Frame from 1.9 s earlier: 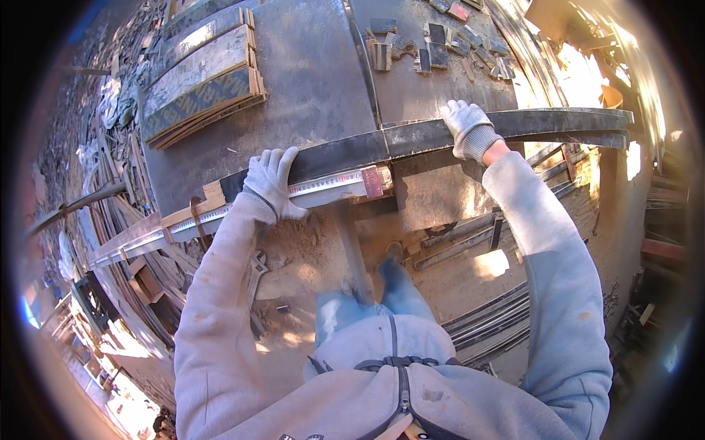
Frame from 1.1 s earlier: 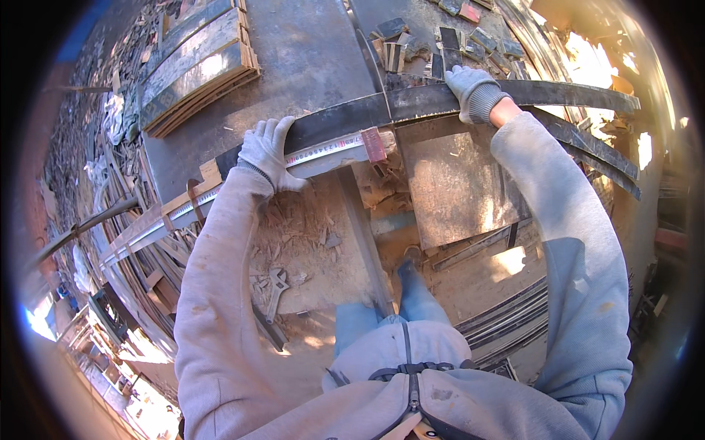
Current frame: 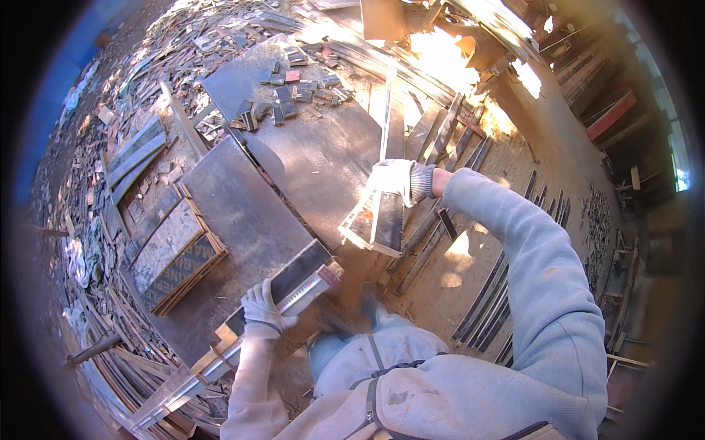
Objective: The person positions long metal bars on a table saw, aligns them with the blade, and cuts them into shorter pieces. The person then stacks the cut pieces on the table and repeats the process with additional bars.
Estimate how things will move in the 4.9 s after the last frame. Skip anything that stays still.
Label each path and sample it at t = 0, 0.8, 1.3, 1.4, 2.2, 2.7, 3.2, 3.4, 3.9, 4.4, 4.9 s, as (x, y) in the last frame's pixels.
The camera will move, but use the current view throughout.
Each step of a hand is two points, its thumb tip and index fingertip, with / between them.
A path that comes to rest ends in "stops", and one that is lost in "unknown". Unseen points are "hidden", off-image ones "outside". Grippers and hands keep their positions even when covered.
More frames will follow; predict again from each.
bundle of long black strips: (390, 159) (323, 88) stops
bundle of short black plywood pieces: (284, 282) (282, 291) (285, 292) (284, 292) (235, 262) (185, 262) (170, 252) (162, 230) (165, 236) (163, 236) (158, 244)
sliding saw table with ruler fence: (226, 242) (221, 254) (223, 260) (222, 259) (226, 269) stops
left hand: (294, 319)/(268, 280) (290, 310)/(268, 286) (280, 306)/(272, 290) (280, 306)/(271, 288) (242, 294)/(219, 269) (195, 292)/(173, 271) (189, 274)/(170, 248) (161, 243)/(156, 227) (163, 243)/(162, 238) (170, 256)/(160, 230) (182, 274)/(171, 261)
right hand: (390, 196)/(367, 189) (344, 96)/(338, 67) (358, 114)/(368, 103) (347, 161)/(354, 165) (298, 244)/(282, 205) (259, 245)/(234, 203) (222, 221)/(230, 194) (200, 192)/(220, 180) (192, 204)/(215, 205) (201, 227)/(192, 196) (201, 238)/(193, 219)

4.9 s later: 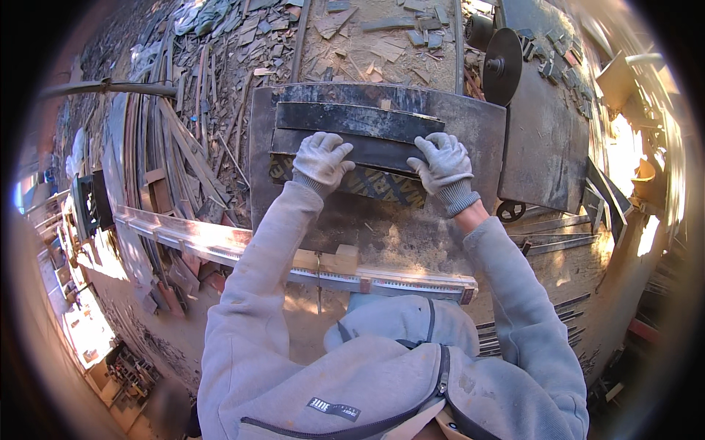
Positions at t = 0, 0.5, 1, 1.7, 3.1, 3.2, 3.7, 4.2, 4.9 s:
bundle of short black plywood pieces: (358, 123) (354, 105) (351, 95) (346, 109) (346, 84) stops
stack of short dark plywood pieces: outside outside outside outside outside outside outside (339, 30) (333, 52)
left hand: (350, 167)/(350, 146) (369, 170)/(346, 142) (360, 173)/(360, 187) (350, 208)/(345, 207) (279, 58)/(279, 61) (280, 54)/(279, 57) (282, 46)/(281, 51) (229, 66)/(223, 76) (313, 150)/(306, 160)
right hand: (410, 164)/(419, 138) (386, 122)/(376, 92) (363, 100)/(375, 86) (388, 121)/(403, 95) outside outside outside (376, 35)/(359, 21) (369, 63)/(371, 40)

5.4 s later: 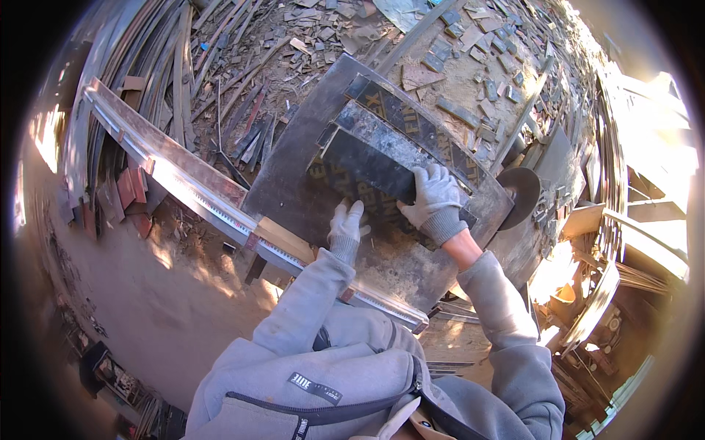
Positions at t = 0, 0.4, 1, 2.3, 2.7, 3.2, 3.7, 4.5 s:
bundle of long black strips: (527, 325) (527, 325) (527, 325) (527, 325) (524, 331) (511, 326) (476, 323) (477, 320)
stack of short dark plywood pieces: (386, 167) (416, 115) (429, 138) stops
left hand: (358, 201)/(349, 199) (390, 196)/(359, 210) (368, 178)/(346, 200) (505, 303)/(502, 260) (522, 339)/(534, 307) (478, 330)/(476, 317) (381, 375)/(386, 332) (359, 367)/(359, 334)
right hand: (402, 201)/(417, 171) (424, 146)/(445, 111) (392, 211)/(399, 164) (470, 315)/(451, 300) (518, 315)/(518, 299) (477, 302)/(470, 297) (465, 315)/(451, 309) (474, 306)/(466, 302)

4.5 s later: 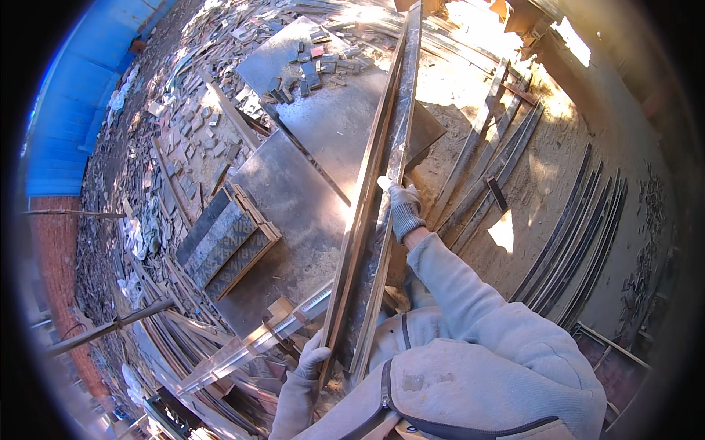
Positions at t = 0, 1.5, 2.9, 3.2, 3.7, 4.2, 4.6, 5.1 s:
bundle of long black strips: (380, 187) (359, 216) (351, 219) (358, 211) (349, 220) (350, 226) (385, 198) (394, 215)
left hand: (328, 354)/(339, 327) (342, 348)/(320, 315) (318, 261)/(310, 250) (324, 248)/(319, 241) (312, 272)/(298, 255) (314, 282)/(305, 269) (342, 242)/(336, 225) (343, 264)/(323, 250)
right hand: (380, 180)/(387, 185) (368, 203)/(358, 199) (398, 143)/(378, 133) (403, 134)/(380, 129) (392, 165)/(357, 157) (395, 163)/(373, 150) (463, 138)/(444, 122) (464, 154)/(446, 144)

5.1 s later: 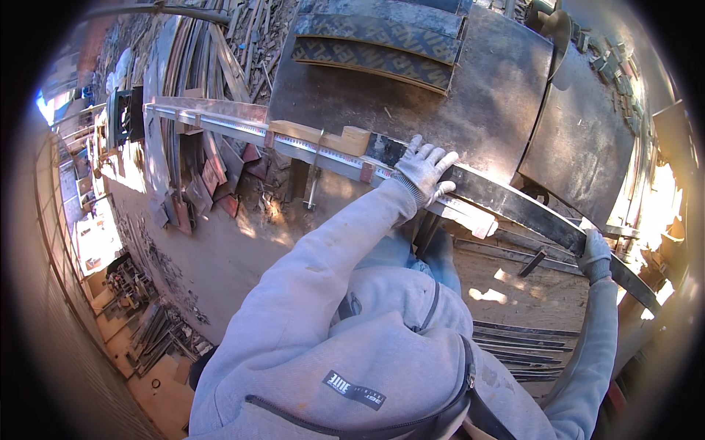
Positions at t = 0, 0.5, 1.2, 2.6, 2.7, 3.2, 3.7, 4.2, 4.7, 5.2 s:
bundle of long black strips: (512, 205) (508, 207) (505, 191) (521, 204) (521, 204) (520, 201) (527, 201) (520, 197) (531, 200) (561, 224)
sliding saw table with ruler fence: (402, 79) (402, 79) (402, 79) (435, 71) (433, 69) (432, 66) (440, 60) (443, 49) stops
left hand: (454, 186)/(453, 154) (448, 175)/(447, 156) (441, 153)/(437, 141) (443, 150)/(437, 145) (446, 151)/(440, 143) (456, 174)/(457, 148) (457, 163)/(457, 147) (458, 159)/(455, 145) (437, 190)/(461, 136) (427, 183)/(462, 141)
right hand: (582, 251)/(587, 231) (576, 252)/(582, 233) (574, 243)/(580, 223) (559, 233)/(561, 216) (559, 234)/(561, 217) (556, 232)/(560, 212) (554, 235)/(561, 213) (547, 226)/(554, 206) stops

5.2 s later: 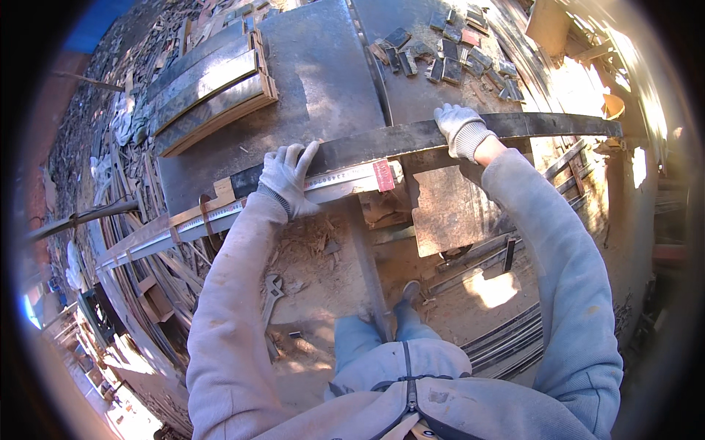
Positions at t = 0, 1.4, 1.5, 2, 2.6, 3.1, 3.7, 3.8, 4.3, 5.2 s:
bundle of long black strips: (468, 130) (518, 210) (519, 220) (509, 255) (509, 265) (446, 305) (423, 303) (422, 314) (436, 324) (434, 328)
bundle of short black plywood pieces: (314, 157) (327, 233) (334, 253) (342, 302) (291, 303) (290, 323) stops
sliding saw table with ruler fence: (270, 93) (267, 151) (270, 167) (311, 265) stops
left hand: (317, 200)/(313, 141) (348, 236)/(330, 194) (352, 254)/(339, 221) (348, 312)/(322, 296) (277, 299)/(294, 302) (334, 340)/(345, 333) (292, 351)/(296, 346) (291, 350)/(294, 344) (365, 342)/(355, 331) (375, 350)/(366, 335)
right hand: (455, 140)/(443, 119) (487, 249)/(478, 234) (485, 261)/(475, 246) (492, 276)/(480, 272) (490, 284)/(477, 280) (388, 337)/(382, 331) (474, 272)/(468, 264) (481, 279)/(475, 270) (504, 303)/(500, 289) (492, 314)/(488, 302)

